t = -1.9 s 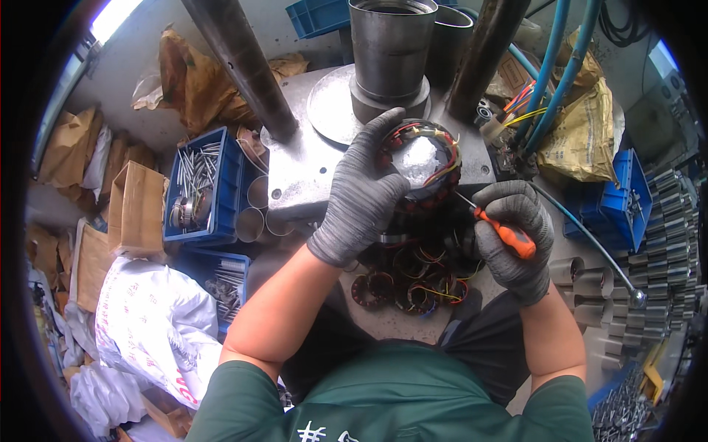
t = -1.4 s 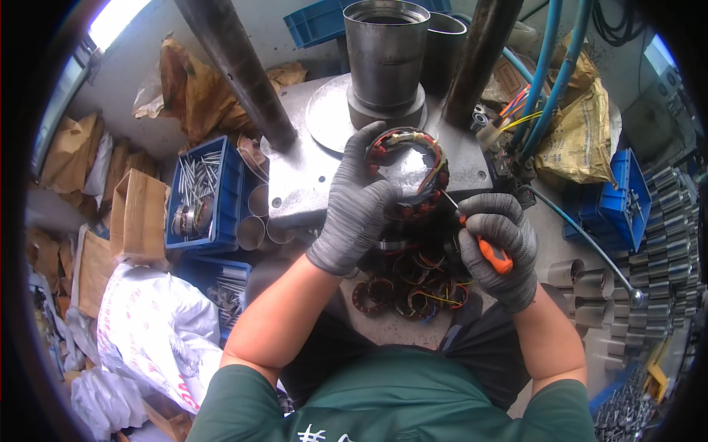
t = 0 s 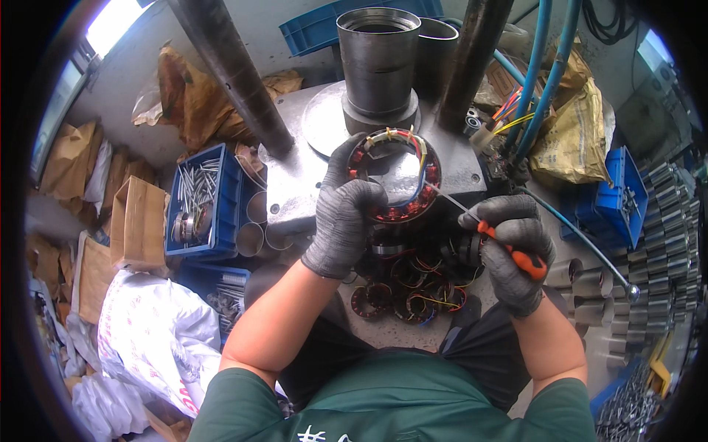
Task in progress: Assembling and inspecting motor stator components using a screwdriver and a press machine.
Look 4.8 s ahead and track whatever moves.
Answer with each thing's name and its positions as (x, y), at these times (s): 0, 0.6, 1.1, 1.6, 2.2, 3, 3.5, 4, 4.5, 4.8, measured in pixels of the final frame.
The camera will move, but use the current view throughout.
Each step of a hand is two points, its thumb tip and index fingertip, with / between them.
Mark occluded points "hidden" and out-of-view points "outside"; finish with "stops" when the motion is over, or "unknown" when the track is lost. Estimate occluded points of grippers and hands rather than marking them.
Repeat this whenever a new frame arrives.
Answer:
ring-shaped motor stator with copper windings and colored wires: (394, 176) (407, 182) (399, 178) (403, 181) (393, 178) (411, 183) stops
orange-handled screwdriver: (501, 243) (491, 247) (513, 235) (501, 237) (517, 231) (498, 246) (495, 261) (496, 250) (515, 235) (511, 243)
left hand: (379, 195)/(372, 136) (400, 211)/(374, 134) (388, 204)/(366, 129) (395, 209)/(366, 133) (376, 193)/(368, 137) (397, 213)/(369, 137) (393, 207)/(380, 138) (401, 206)/(385, 139) (391, 201)/(380, 138) (397, 208)/(382, 138)
right hand: (481, 246)/(492, 233) (474, 241)/(480, 231) (500, 242)/(509, 224) (477, 235)/(488, 225) (501, 242)/(518, 223) (478, 240)/(485, 229) (474, 254)/(481, 248) (477, 244)/(483, 238) (498, 239)/(505, 228) (496, 238)/(501, 229)

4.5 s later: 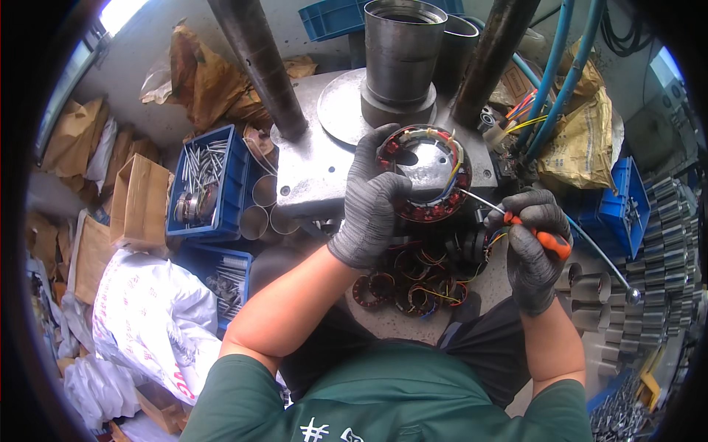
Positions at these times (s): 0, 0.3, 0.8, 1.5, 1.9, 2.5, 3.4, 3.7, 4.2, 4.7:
ring-shaped motor stator with copper windings and colored wires: (424, 173) (427, 177) (433, 181) (437, 177) (420, 161) (425, 162) (429, 157) stops
orange-handled screwdriver: (528, 229) (524, 237) (528, 225) (485, 207) (446, 182) (453, 157) (462, 170) (455, 168) stops
left hand: (407, 187)/(399, 125) (413, 195)/(401, 124) (418, 199)/(408, 127) (422, 177)/(439, 137) (425, 176)/(430, 131) (419, 169)/(434, 136) (427, 160)/(435, 126) (431, 169)/(437, 130) (429, 169)/(441, 131) (426, 168)/(443, 130)
right hand: (511, 232)/(519, 221) (509, 232)/(515, 223) (534, 229)/(529, 212) (468, 209)/(476, 200) (434, 188)/(439, 174) (434, 166)/(442, 159) (445, 172)/(453, 164) (441, 173)/(448, 160) stops

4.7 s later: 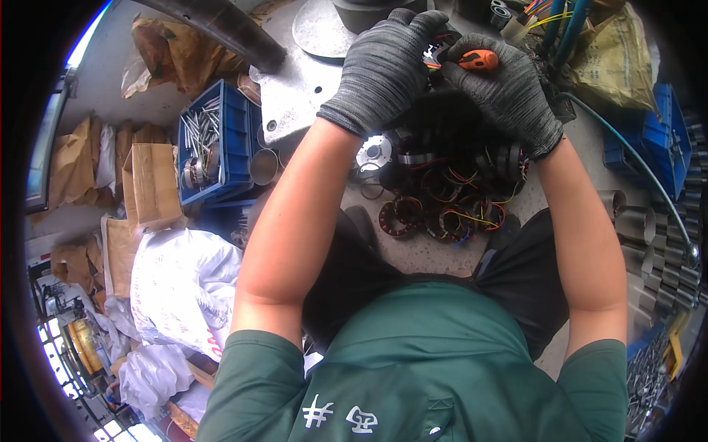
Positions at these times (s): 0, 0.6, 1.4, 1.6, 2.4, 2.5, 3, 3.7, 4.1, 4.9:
ring-shaped motor stator with copper windings and colored wires: (435, 57) (434, 57) (433, 56) (433, 56) (433, 57) (426, 53) (374, 39) (406, 59) (449, 57) (441, 68)
orange-handled screwdriver: (467, 62) (480, 57) (467, 66) (479, 63) (500, 70) (498, 78) (490, 122) (529, 128) (555, 116) (531, 74)
left hand: (431, 67)/(441, 18) (433, 61)/(440, 15) (433, 71)/(438, 23) (436, 71)/(439, 23) (418, 59)/(435, 18) (405, 58)/(419, 13) (354, 58)/(312, 6) (371, 82)/(329, 12) (373, 79)/(364, 8) (411, 68)/(385, 33)
right hand: (450, 75)/(453, 53) (456, 67)/(460, 57) (448, 73)/(455, 58) (456, 77)/(459, 66) (467, 80)/(475, 76) (465, 88)/(473, 87) (469, 137)/(472, 127) (484, 132)/(483, 75) (509, 111)/(516, 55) (503, 76)/(493, 35)

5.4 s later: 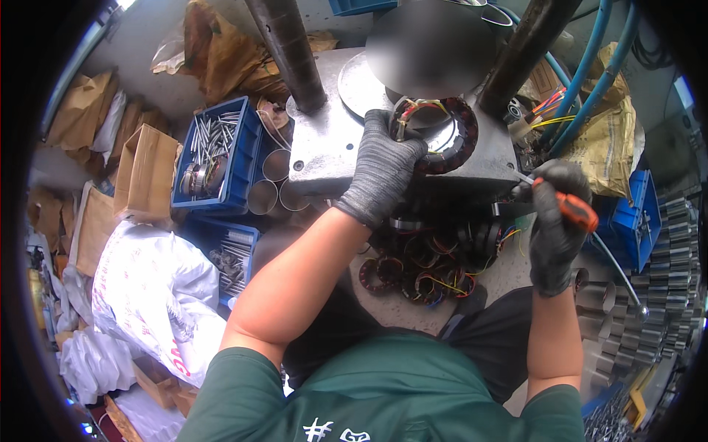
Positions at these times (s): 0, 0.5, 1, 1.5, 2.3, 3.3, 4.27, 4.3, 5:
ring-shaped motor stator with copper windings and colored wires: (433, 135) (429, 130) (442, 137) (431, 135) (431, 131) (467, 163) (448, 148) (448, 148) (442, 145)
orange-handled screwdriver: (559, 199) (498, 204) (497, 206) (502, 206) (512, 206) (511, 206) (519, 214) (517, 214) (520, 228)
left hand: (418, 143)/(402, 122) (429, 142)/(408, 112) (439, 157)/(424, 128) (429, 150)/(419, 126) (427, 144)/(414, 120) (441, 172)/(440, 138) (437, 159)/(429, 132) (438, 160)/(429, 133) (433, 159)/(423, 127)
right hand: (528, 187)/(541, 170) (480, 199)/(492, 190) (477, 197)/(487, 185) (482, 202)/(492, 191) (490, 204)/(500, 193) (496, 212)/(500, 199) (497, 210)/(508, 200) (495, 211)/(506, 201) (497, 225)/(509, 211)

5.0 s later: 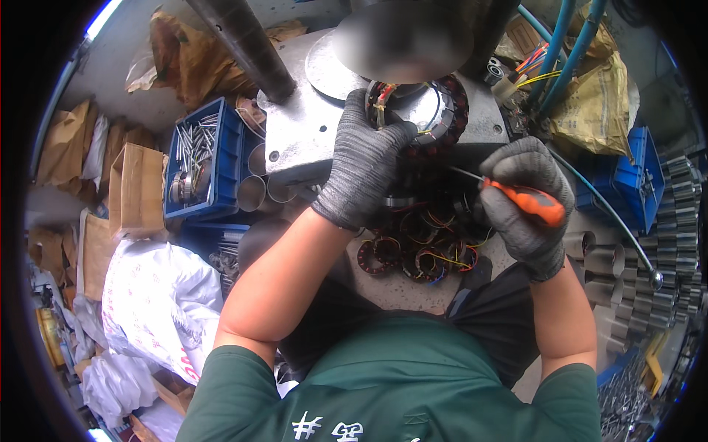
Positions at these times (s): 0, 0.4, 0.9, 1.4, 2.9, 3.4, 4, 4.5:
ring-shaped motor stator with copper windings and colored wires: (417, 113) (410, 106) (405, 92) (429, 111) stops
orange-handled screwdriver: (511, 192) (529, 178) (532, 163) (469, 178) (465, 157) (448, 157) (431, 179) (452, 191)
left hand: (409, 128)/(395, 97) (401, 121)/(388, 92) (401, 112)/(365, 67) (399, 130)/(394, 75) (397, 133)/(411, 80) (396, 135)/(411, 82) (409, 131)/(413, 79) (400, 127)/(413, 77)
right hand: (486, 191)/(496, 174) (504, 176)/(515, 164) (509, 158)/(528, 145) (462, 174)/(462, 159) (461, 170)/(453, 149) (445, 165)/(445, 144) (425, 181)/(422, 159) (439, 196)/(447, 182)

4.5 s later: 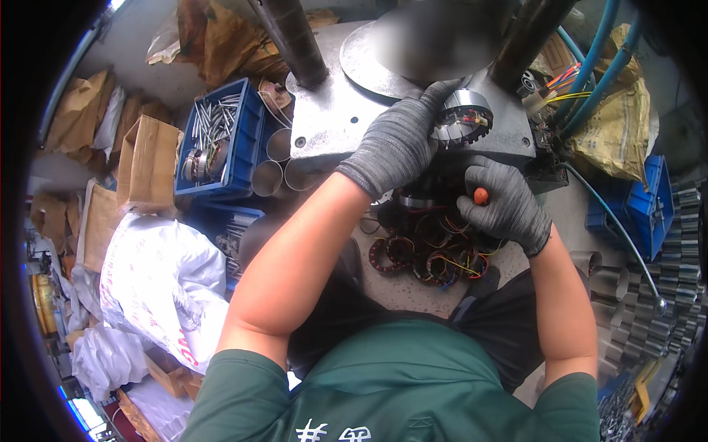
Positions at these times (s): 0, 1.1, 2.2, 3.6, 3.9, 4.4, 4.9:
ring-shaped motor stator with copper windings and colored wires: (461, 119) (440, 85) (531, 149) outside outside stops
orange-handled screwdriver: (480, 198) hidden hidden (523, 127) stops
left hand: (432, 127)/(450, 79) (441, 128)/(425, 72) (469, 183)/(490, 141) outside outside outside outside
right hand: (464, 201)/(474, 188) (489, 134)/(487, 118) (510, 139)/(509, 113) (521, 164)/(510, 139) (499, 181)/(493, 154) (488, 205)/(482, 183) (511, 191)/(508, 172)

